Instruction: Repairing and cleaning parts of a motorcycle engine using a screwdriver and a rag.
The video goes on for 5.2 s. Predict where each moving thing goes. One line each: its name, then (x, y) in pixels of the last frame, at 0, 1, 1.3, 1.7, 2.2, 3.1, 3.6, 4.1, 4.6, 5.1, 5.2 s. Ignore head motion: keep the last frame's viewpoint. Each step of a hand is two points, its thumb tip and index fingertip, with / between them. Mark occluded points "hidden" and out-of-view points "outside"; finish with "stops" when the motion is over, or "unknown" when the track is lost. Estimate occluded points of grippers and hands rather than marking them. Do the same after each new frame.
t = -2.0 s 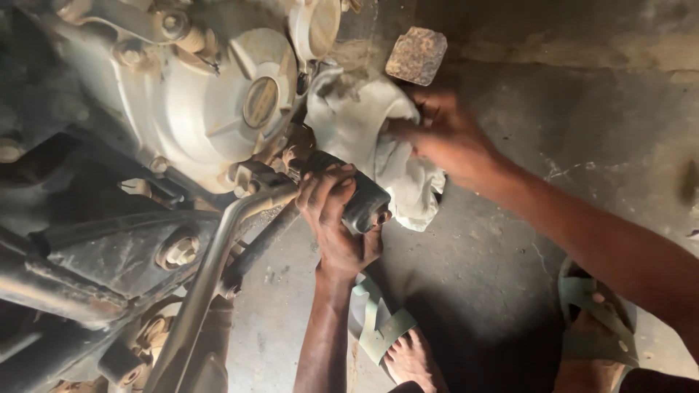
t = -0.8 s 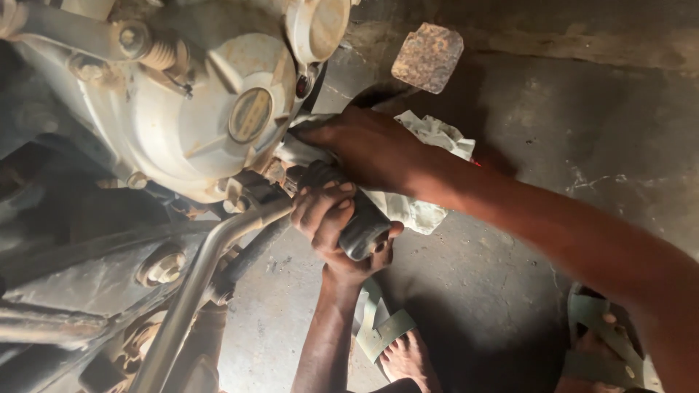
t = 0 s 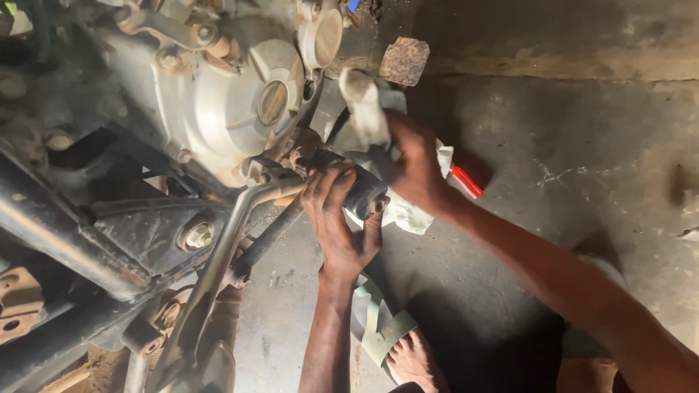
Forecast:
white cloth rag: (366, 115) (396, 135) (377, 154) (417, 142) (394, 85) (396, 113) (410, 142) (409, 128) (405, 112) (367, 110) (365, 108)
left hand: (385, 198)/(351, 173) (394, 201)/(359, 173) (396, 203)/(360, 173) (391, 203)/(353, 173) (396, 203)/(356, 174) (398, 208)/(356, 178) (393, 207)/(355, 179) (392, 204)/(355, 174) stops
right hand: (377, 148)/(367, 126) (339, 110)/(336, 97) (335, 98)/(333, 88) (346, 140)/(336, 112) (332, 136)/(345, 84) (344, 117)/(339, 86) (356, 116)/(338, 94) (341, 128)/(338, 97) (338, 137)/(336, 101) (342, 114)/(334, 84) (338, 118)/(337, 81)

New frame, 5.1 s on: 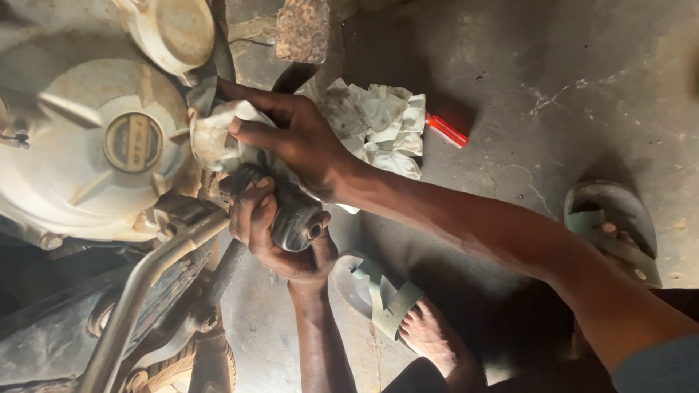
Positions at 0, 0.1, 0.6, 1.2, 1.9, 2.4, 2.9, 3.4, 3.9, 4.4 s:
white cloth rag: (224, 140) (220, 139) (233, 135) (277, 103) (321, 139) (387, 199) (381, 234) stops
red-handled screwdriver: (444, 129) (444, 129) (444, 129) (444, 129) (444, 129) (444, 129) (431, 123) (356, 129) (262, 122) (254, 133)
right hand: (232, 132)/(216, 93) (232, 138)/(218, 88) (234, 150)/(215, 99) (240, 157)/(217, 106) (271, 158)/(247, 137) (371, 287)/(369, 278) (439, 138)/(444, 119) (384, 153)/(372, 127) (287, 143)/(258, 97) (292, 148)/(255, 122)

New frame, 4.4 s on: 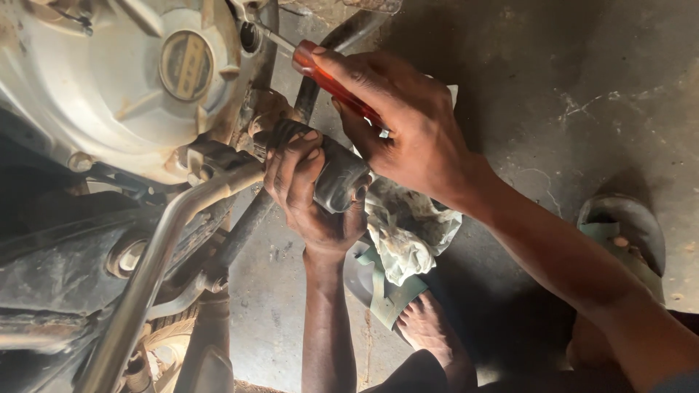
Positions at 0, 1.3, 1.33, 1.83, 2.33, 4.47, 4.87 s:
red-handled screwdriver: (322, 74) (331, 109) (334, 104) (324, 86) (317, 77) hidden (385, 97)
left hand: (364, 174)/(319, 155) (362, 178)/(316, 152) (361, 176)/(316, 150) (366, 175)/(318, 151) (367, 195)/(306, 157) (375, 185)/(315, 151) (389, 206)/(335, 200)
right hand: (347, 103)/(331, 58) (344, 127)/(321, 80) (345, 128)/(324, 79) (335, 101)/(322, 51) (323, 62)/(308, 61) unknown

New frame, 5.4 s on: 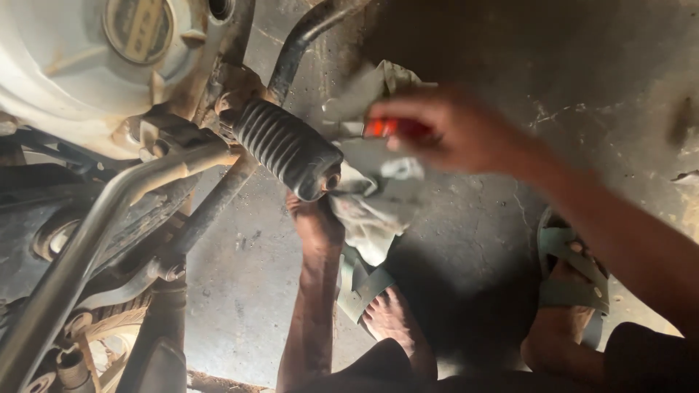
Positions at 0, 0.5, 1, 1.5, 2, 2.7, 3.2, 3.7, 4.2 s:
white cloth rag: (371, 191) (361, 180) (357, 194) (374, 154) (333, 118) (336, 93) (331, 119) (334, 106) (292, 82)
red-handled screwdriver: (388, 129) (463, 118) (489, 123) stops
left hand: (333, 179)/(327, 165) (299, 173)/(303, 156) (296, 179)/(311, 162) (305, 307)/(272, 243) (335, 332)/(315, 247) (395, 204)/(353, 141) (378, 160)/(332, 104) (317, 183)/(334, 135) (310, 178)/(331, 135)
right hand: (389, 148)/(371, 122) (462, 145)/(436, 127) (402, 209)/(380, 176) (269, 38)/(271, 7) (218, 51)/outside (209, 16)/outside (236, 36)/(205, 9) (211, 5)/outside outside

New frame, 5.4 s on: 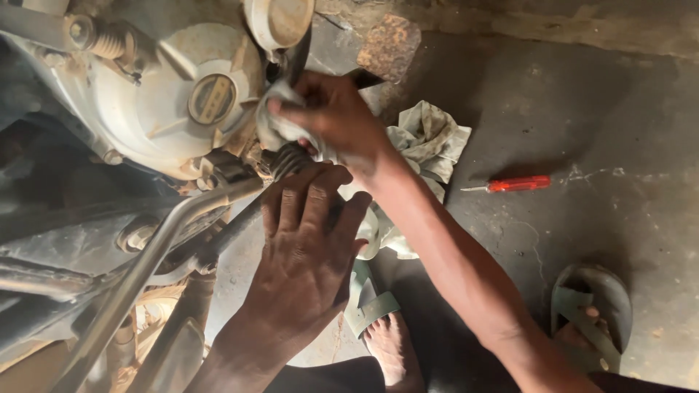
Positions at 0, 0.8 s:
white cloth rag: (317, 136) (342, 131)
left hand: (362, 239)/(361, 198) (348, 227)/(364, 196)
right hand: (278, 97)/(293, 108) (284, 59)/(303, 72)

